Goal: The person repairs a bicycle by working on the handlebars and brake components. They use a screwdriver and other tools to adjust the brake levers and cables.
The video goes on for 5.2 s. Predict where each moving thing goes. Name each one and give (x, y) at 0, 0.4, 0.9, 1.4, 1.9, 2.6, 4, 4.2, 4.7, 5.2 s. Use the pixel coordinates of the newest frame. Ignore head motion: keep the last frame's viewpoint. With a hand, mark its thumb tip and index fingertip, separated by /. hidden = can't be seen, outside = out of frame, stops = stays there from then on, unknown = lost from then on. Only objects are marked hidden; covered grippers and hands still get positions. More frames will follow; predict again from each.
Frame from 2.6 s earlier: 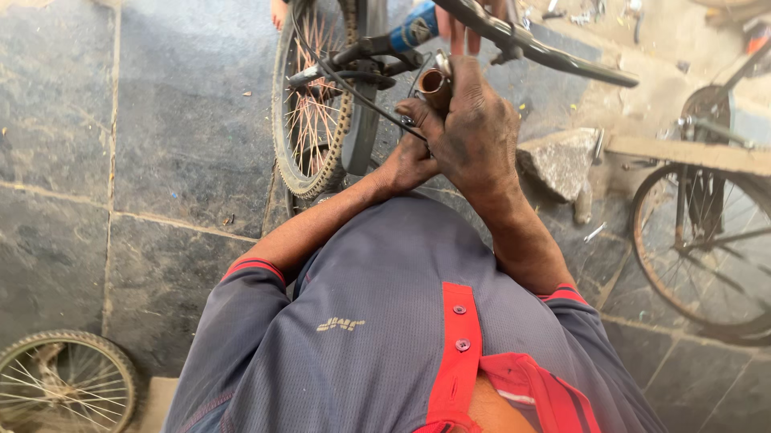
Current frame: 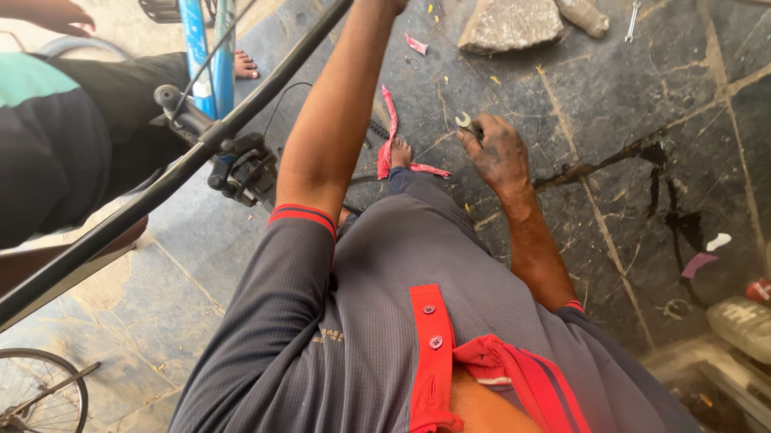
old handlebar piece with black grip: hidden hidden (405, 141) (412, 137) (418, 125) (407, 113) (399, 135) (384, 124) (376, 60) (412, 107)
black brake lever: hidden hidden (376, 127) (382, 128) (392, 115) (388, 116) (374, 130) (362, 120) (383, 110) (393, 114)
small open-ended spanner: (466, 123) (466, 136) (442, 102) (460, 102) (478, 102) (429, 117) (418, 97) (412, 63) hidden hidden
L-shaped hex key: hidden hidden hidden hidden (440, 96) (408, 106) (403, 107) (398, 88) (405, 90) (412, 91)
right hand: (458, 136)/(472, 135) (461, 145)/(473, 145) (434, 108)/(444, 113) (425, 121)/(395, 125) (452, 114)/(457, 112) (411, 127)/(419, 129) (416, 85)/(420, 76) (402, 77)/(406, 62) (367, 125)/(364, 117) (415, 74)/(422, 61)

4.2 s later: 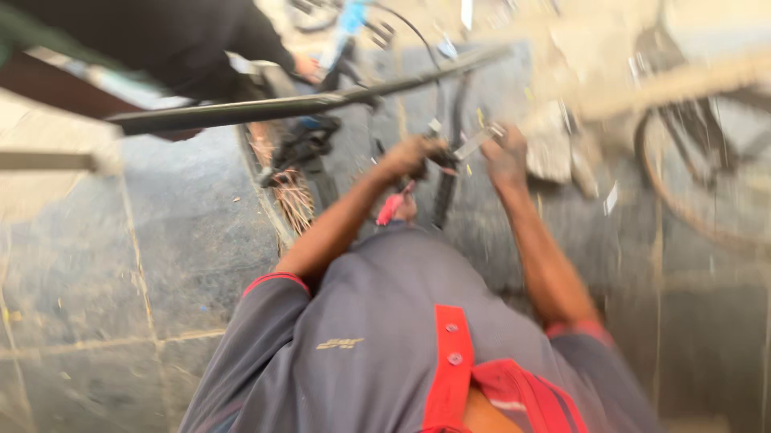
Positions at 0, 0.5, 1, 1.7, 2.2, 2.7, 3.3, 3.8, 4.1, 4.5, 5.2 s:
old handlebar piece with black grip: (451, 166) (461, 117) (474, 165) (478, 158) (475, 167) (476, 173) (477, 181) (474, 183) (474, 193) (469, 195) (476, 200)
black brake lever: (434, 154) (445, 156) (456, 163) (456, 166) (452, 160) (450, 170) (457, 163) (455, 164) (455, 167) (442, 158) (450, 162)
small open-ended spanner: (495, 131) hidden hidden hidden (492, 192) (491, 193) (489, 194) (485, 193) (484, 202) (483, 213) (491, 220)
L-shaped hex key: (473, 144) (478, 148) (482, 152) (476, 155) (471, 157) (469, 169) (467, 183) (463, 185) (456, 187) (449, 177) (453, 180)
left hand: (445, 148)/(456, 148) (456, 144)/(458, 146) (459, 143)/(465, 157) (458, 152)/(468, 150) (454, 144)/(460, 147) (452, 145)/(461, 157) (461, 151)/(465, 160) (457, 152)/(454, 157) (457, 152)/(454, 158) (443, 147)/(440, 150) (450, 145)/(448, 153)
right hand: (483, 138)/(489, 129) (441, 159)/(442, 152) (493, 141)/(502, 134) (478, 186)/(492, 176) (481, 188)/(493, 190) unknown

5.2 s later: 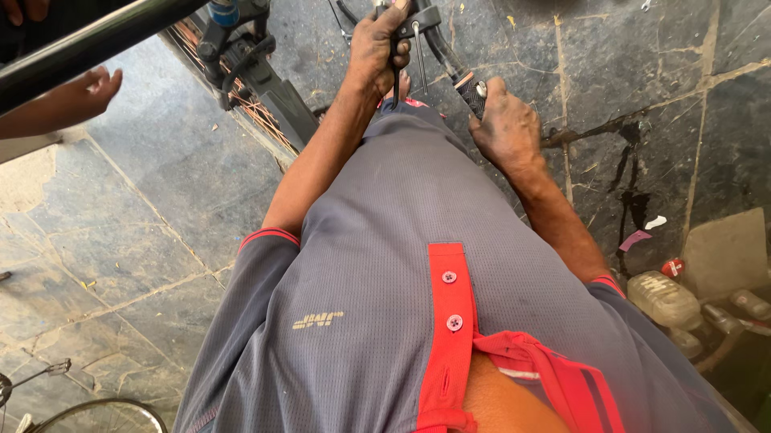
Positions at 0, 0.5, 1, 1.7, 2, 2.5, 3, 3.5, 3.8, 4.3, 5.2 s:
old handlebar piece with black grip: (455, 70) (456, 78) (458, 87) (451, 74) (458, 55) (437, 41) (442, 68) (449, 71) (438, 54) (446, 57) (442, 67)
black brake lever: (408, 26) (403, 21) (407, 20) (391, 23) (392, 19) (395, 12) (396, 22) (395, 18) (395, 23) (394, 17) (389, 21)
small open-ended spanner: (481, 89) (490, 101) (490, 113) (502, 73) (508, 54) (447, 37) (485, 9) (459, 26) (459, 48) (459, 40) (458, 24)
L-shaped hex key: (419, 52) (416, 43) (417, 48) (422, 47) (423, 35) (426, 12) outside (494, 28) (472, 49) (477, 70) (503, 18)
left hand: (401, 2)/(403, 14) outside/(399, 3) outside outside/(393, 7) unknown
right hand: (473, 119)/(491, 97) (462, 137)/(475, 118) (461, 146)/(473, 130) (473, 100)/(477, 110) (491, 52)/(496, 62) (441, 29)/(450, 28) (480, 6)/(489, 9) (467, 21)/(459, 15) (440, 58)/(455, 43) (432, 85)/(451, 67) (477, 9)/(455, 15)

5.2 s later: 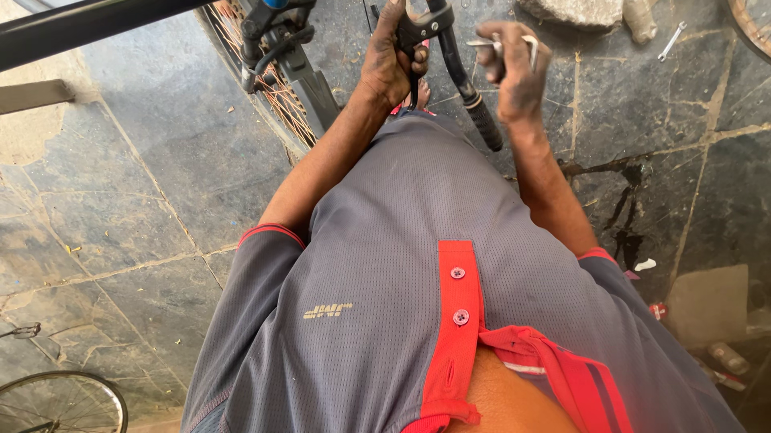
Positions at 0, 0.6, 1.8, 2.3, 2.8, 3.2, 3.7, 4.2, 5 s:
old handlebar piece with black grip: (463, 82) hidden (433, 80) (430, 71) (430, 74) (434, 73) (443, 71) (450, 75) (446, 78)
black brake lever: (418, 31) (419, 30) (399, 54) (403, 51) (401, 49) (408, 54) stops
small open-ended spanner: (484, 43) (441, 61) hidden hidden hidden hidden hidden hidden hidden
L-shaped hex key: (528, 45) (466, 47) (444, 47) (454, 41) (450, 39) (441, 48) (451, 44) (458, 53) (447, 60)
left hand: (393, 4)/(418, 25) (393, 5)/(419, 22) (380, 11)/(401, 37) (384, 11)/(411, 38) (381, 11)/(403, 33) (394, 25)/(404, 33) (405, 28)/(415, 31) (406, 33)/(416, 32) (407, 38)/(423, 37)
right hand: (505, 32)/(482, 35) (450, 32)/(450, 29) (456, 63)/(467, 56) (460, 67)/(474, 33) (487, 35)/(474, 67) (457, 59)/(461, 52) (475, 53)/(470, 41) (484, 56)/(485, 48) (463, 72)/(460, 54)

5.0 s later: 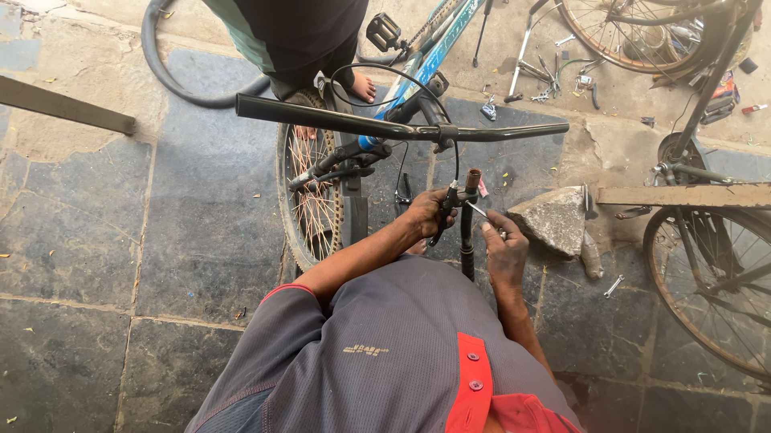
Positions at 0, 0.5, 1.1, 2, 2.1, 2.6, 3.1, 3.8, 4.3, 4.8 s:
old handlebar piece with black grip: (466, 225) (469, 228) (458, 229) (440, 223) (440, 223) (445, 221) (456, 233) (475, 239) (458, 225) (459, 241)
black brake lever: (449, 201) (449, 203) (441, 207) (442, 201) (441, 202) (441, 201) (441, 202) (447, 202) (461, 200) (468, 197)
L-shaped hex key: (479, 212) (478, 210) (464, 215) (463, 205) (461, 205) (463, 206) (524, 211) (491, 213) (471, 231) (473, 212)
left hand: (450, 188)/(460, 193) (449, 188)/(460, 194) (450, 188)/(455, 199) (440, 189)/(442, 189) (438, 189)/(441, 190) (438, 188)/(440, 190) (446, 187)/(451, 197) (441, 180)/(453, 195) (462, 179)/(468, 191) (458, 178)/(466, 189)
right hand: (489, 224)/(489, 212) (495, 224)/(488, 211) (477, 225)/(473, 213) (479, 210)/(482, 212) (480, 209)/(482, 211) (471, 211)/(478, 212) (504, 215)/(502, 214) (485, 217)/(484, 220) (457, 221)/(470, 221) (461, 219)/(476, 211)

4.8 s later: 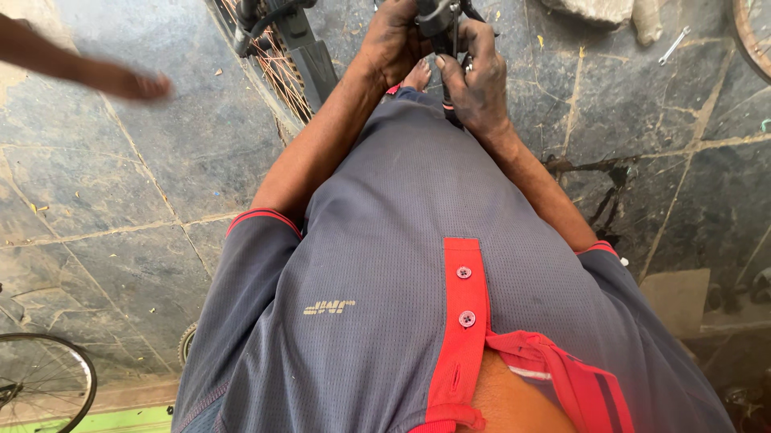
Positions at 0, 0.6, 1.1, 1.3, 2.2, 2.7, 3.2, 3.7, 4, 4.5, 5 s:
old handlebar piece with black grip: (447, 89) (433, 68) (431, 80) (429, 85) (425, 85) (424, 98) (424, 94) (430, 95) (430, 94) (454, 88) (467, 73)
black brake lever: (443, 14) (430, 1) (429, 20) (425, 25) (412, 35) (403, 52) (418, 54) (425, 64) (423, 67) (417, 49) (424, 26)
small open-ended spanner: hidden hidden hidden hidden hidden hidden (544, 56) (553, 72) (551, 76) hidden hidden
L-shaped hex key: (457, 38) (470, 45) hidden hidden (441, 37) (437, 52) (441, 48) (445, 55) (446, 58) (521, 31) hidden
left hand: outside/(439, 1) outside/(429, 1) outside/(429, 14) outside/(432, 9) outside/(421, 17) (424, 30)/(421, 40) (411, 19)/(413, 42) (412, 19)/(417, 43) (401, 31)/(413, 43) (413, 24)/(418, 36) outside/(423, 16)
right hand: (443, 55)/(459, 35) (454, 44)/(461, 34) (439, 51)/(437, 31) (444, 59)/(440, 32) (443, 51)/(447, 34) (444, 65)/(454, 55) (444, 56)/(457, 59) (450, 60)/(462, 60) (452, 64)/(460, 63) (520, 40)/(525, 56) (449, 70)/(462, 62)

